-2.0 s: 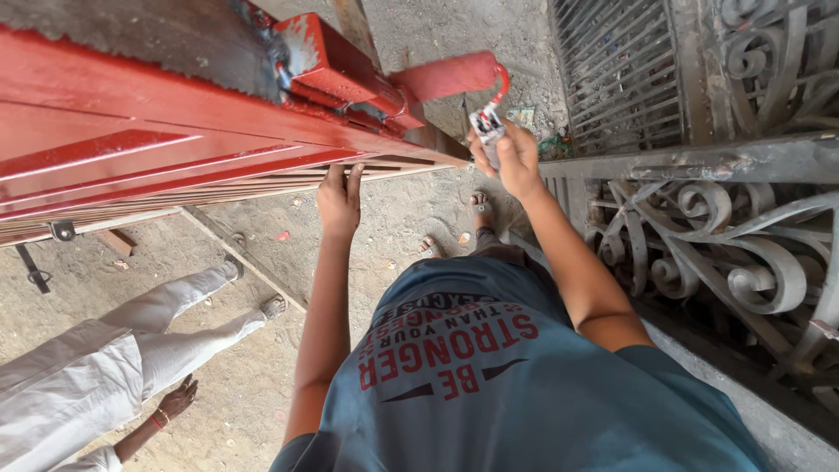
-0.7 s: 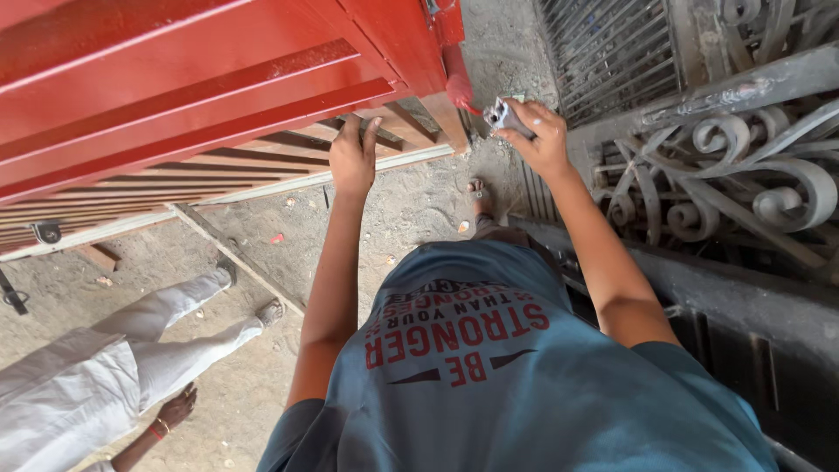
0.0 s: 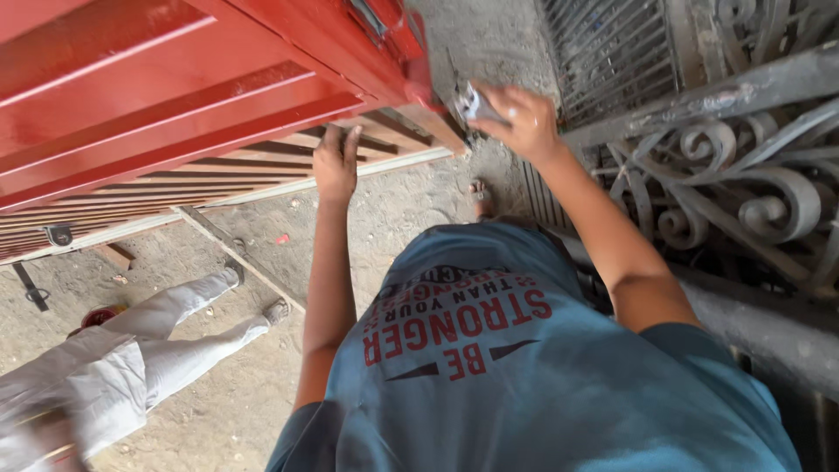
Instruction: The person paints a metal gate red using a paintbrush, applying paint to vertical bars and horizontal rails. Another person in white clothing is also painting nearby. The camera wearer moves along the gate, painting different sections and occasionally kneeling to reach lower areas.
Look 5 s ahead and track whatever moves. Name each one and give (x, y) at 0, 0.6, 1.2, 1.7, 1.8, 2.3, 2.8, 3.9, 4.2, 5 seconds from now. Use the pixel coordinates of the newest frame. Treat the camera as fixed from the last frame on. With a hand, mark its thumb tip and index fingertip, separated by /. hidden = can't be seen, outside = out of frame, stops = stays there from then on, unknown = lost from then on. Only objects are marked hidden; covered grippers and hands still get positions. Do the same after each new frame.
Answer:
small red paint roller with grey handle: (465, 102) (474, 114) (509, 1) outside outside outside outside (552, 34) (545, 98) (533, 113)
left hand: (357, 125)/(347, 132) (359, 125)/(347, 134) (353, 144)/(340, 147) (351, 146)/(339, 144) (353, 147)/(340, 145) (349, 145)/(340, 146) (351, 142)/(339, 143) (363, 146)/(348, 139) (365, 152)/(351, 152) (362, 158)/(354, 140)
right hand: (473, 118)/(480, 78) (472, 120)/(478, 81) (508, 12)/outside outside outside outside outside (558, 97)/(550, 49) (561, 96)/(531, 100) (529, 148)/(521, 140)

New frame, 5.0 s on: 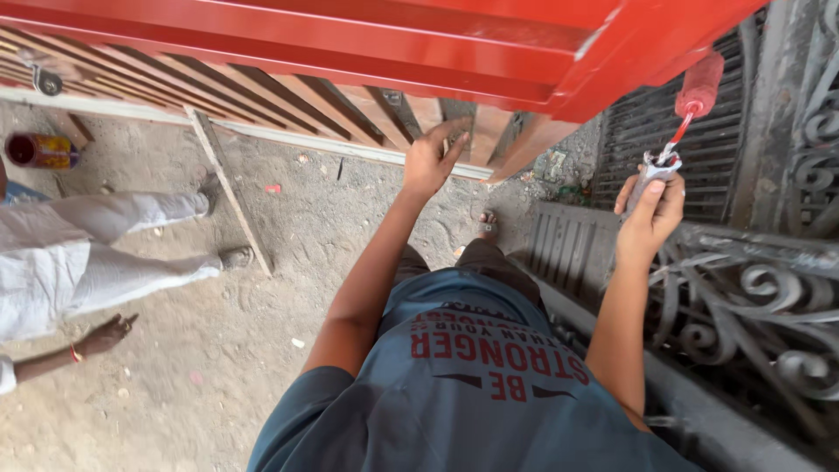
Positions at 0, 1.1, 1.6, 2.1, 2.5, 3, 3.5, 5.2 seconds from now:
small red paint roller with grey handle: (663, 159) (520, 131) (501, 128) (501, 103) (500, 91) (483, 116) (496, 125) (488, 208)
left hand: (464, 143)/(461, 122) (433, 103)/(409, 81) (436, 104)/(418, 94) (433, 90)/(411, 79) (438, 87)/(416, 78) (435, 74)/(412, 65) (434, 83)/(411, 73) unknown
right hand: (647, 190)/(635, 180) (506, 160)/(524, 148) (495, 139)/(510, 137) (493, 124)/(514, 115) (493, 111)/(510, 99) (484, 119)/(495, 110) (495, 129)/(509, 118) (480, 221)/(490, 213)

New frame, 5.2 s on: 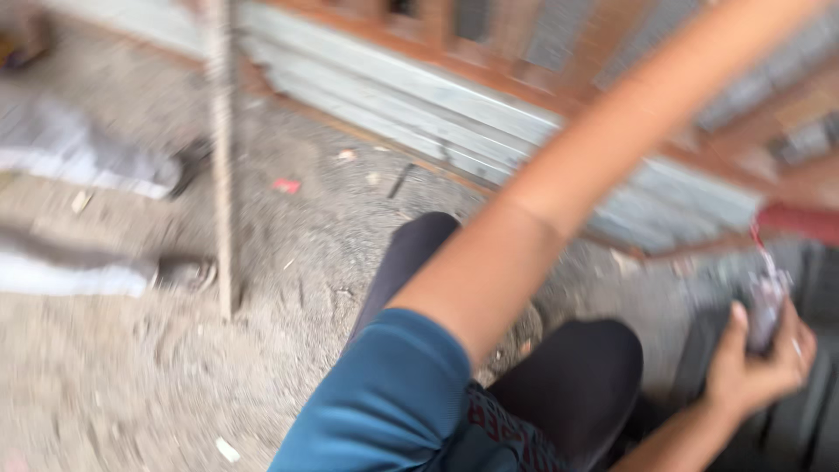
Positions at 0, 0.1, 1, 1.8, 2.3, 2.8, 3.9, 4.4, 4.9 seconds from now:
small red paint roller with grey handle: (770, 279) (771, 261) hidden (825, 290) (800, 290) (774, 287) (746, 273) (806, 322) (810, 319)
right hand: (728, 301)/(770, 292) (709, 272)/(749, 261) unknown

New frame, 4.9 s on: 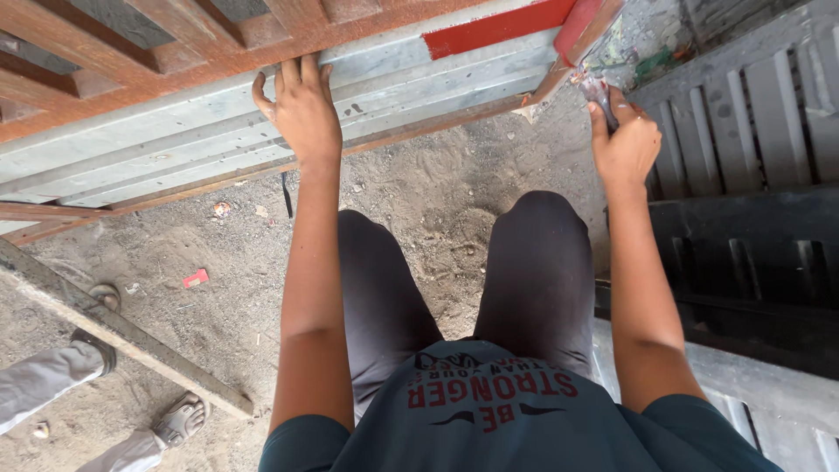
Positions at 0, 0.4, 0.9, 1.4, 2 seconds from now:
small red paint roller with grey handle: (589, 83) (572, 84) (522, 86) (385, 114) (372, 124)
left hand: (328, 70)/(308, 53) (325, 70)/(304, 60) (242, 86)/(232, 77) (242, 92)/(238, 82) (204, 95)/(210, 77)
right hand: (594, 105)/(615, 84) (558, 108)/(576, 81) (503, 109)/(526, 88) (413, 131)/(423, 105) (396, 137)/(404, 114)

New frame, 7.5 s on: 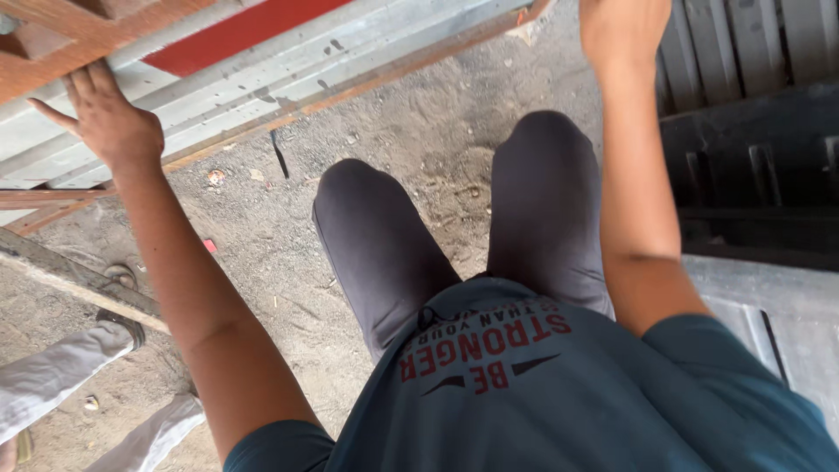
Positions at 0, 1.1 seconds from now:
left hand: (118, 122)/(78, 40) (137, 131)/(104, 70)

